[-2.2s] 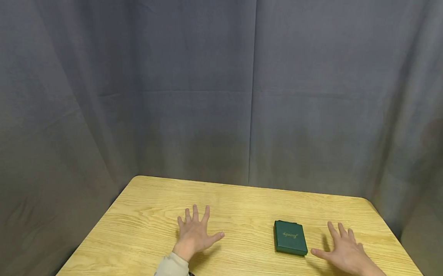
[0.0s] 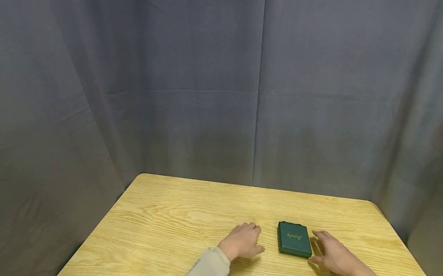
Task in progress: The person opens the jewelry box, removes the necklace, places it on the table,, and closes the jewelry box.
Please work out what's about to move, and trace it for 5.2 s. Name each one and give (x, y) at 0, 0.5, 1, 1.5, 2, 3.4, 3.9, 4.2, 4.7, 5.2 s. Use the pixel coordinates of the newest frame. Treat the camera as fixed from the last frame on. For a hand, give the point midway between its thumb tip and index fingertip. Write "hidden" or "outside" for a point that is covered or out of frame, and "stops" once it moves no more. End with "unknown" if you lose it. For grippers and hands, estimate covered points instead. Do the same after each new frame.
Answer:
green jewelry box lid with gold lettering: (294, 238) (294, 238) (294, 238) (294, 238) (294, 238) (288, 241) (281, 242) (278, 243) (273, 243) (267, 243)
left hand: (261, 235) (273, 231) (282, 232) (284, 231) (284, 231) (278, 234) (272, 235) (269, 236) (264, 237) (259, 237)
right hand: (305, 239) (303, 239) (301, 236) (297, 234) (297, 235) (290, 238) (284, 238) (281, 239) (276, 239) (270, 239)

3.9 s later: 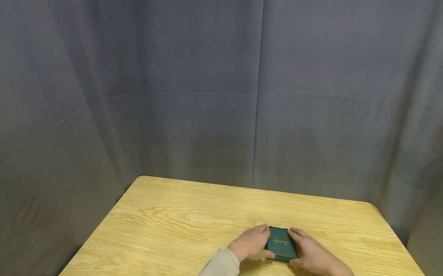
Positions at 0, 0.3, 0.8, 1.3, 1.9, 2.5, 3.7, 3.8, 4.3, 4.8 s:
green jewelry box lid with gold lettering: (281, 244) (277, 245) (272, 245) (266, 245) (259, 246) (256, 246) stops
left hand: (272, 237) (268, 238) (264, 239) (258, 239) (251, 239) (249, 239) (245, 238) stops
right hand: (284, 240) (280, 241) (276, 241) (270, 241) (264, 240) (261, 241) stops

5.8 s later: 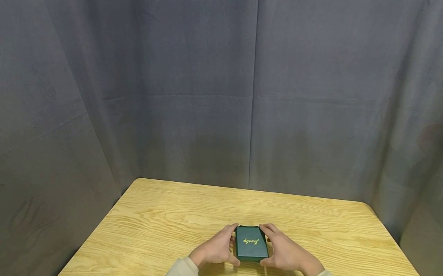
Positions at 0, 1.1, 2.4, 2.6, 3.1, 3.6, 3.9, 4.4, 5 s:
green jewelry box lid with gold lettering: (251, 242) (253, 235) stops
left hand: (239, 236) (241, 228) stops

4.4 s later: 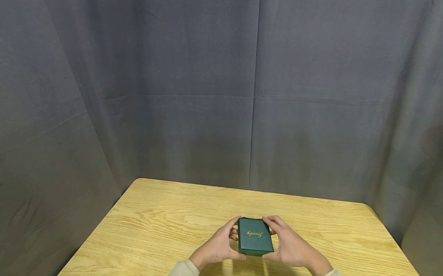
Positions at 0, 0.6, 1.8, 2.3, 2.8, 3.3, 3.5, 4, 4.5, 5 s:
green jewelry box lid with gold lettering: (255, 235) (255, 234) (255, 232) (255, 232) (258, 232) (263, 232) (265, 232) (272, 231) (279, 231) (288, 232)
green jewelry box base with black lining: hidden hidden (252, 252) (250, 252) (247, 249) (243, 238) (244, 237) (247, 235) stops
right hand: (258, 230) (259, 229) (259, 227) (259, 227) (261, 227) (267, 227) (269, 227) (275, 226) (282, 227) (291, 228)

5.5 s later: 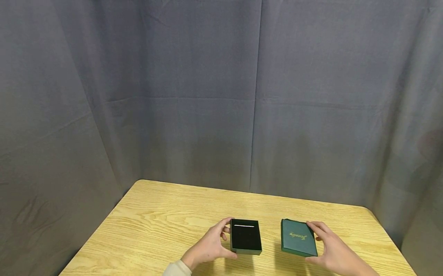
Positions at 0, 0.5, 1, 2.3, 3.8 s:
green jewelry box lid with gold lettering: (298, 237) (304, 241) (308, 245) (314, 253) (316, 258)
green jewelry box base with black lining: (246, 236) (242, 237) (241, 239) (239, 246) (237, 249)
left hand: (236, 229) (232, 230) (231, 231) (231, 238) (230, 242)
right hand: (300, 234) (305, 238) (310, 241) (315, 247) (316, 252)

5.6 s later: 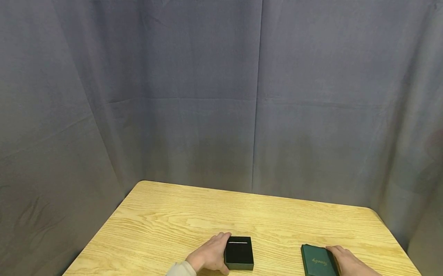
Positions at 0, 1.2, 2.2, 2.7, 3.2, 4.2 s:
right hand: (320, 255) (294, 244) (255, 240) (246, 239) (244, 242) (242, 243)

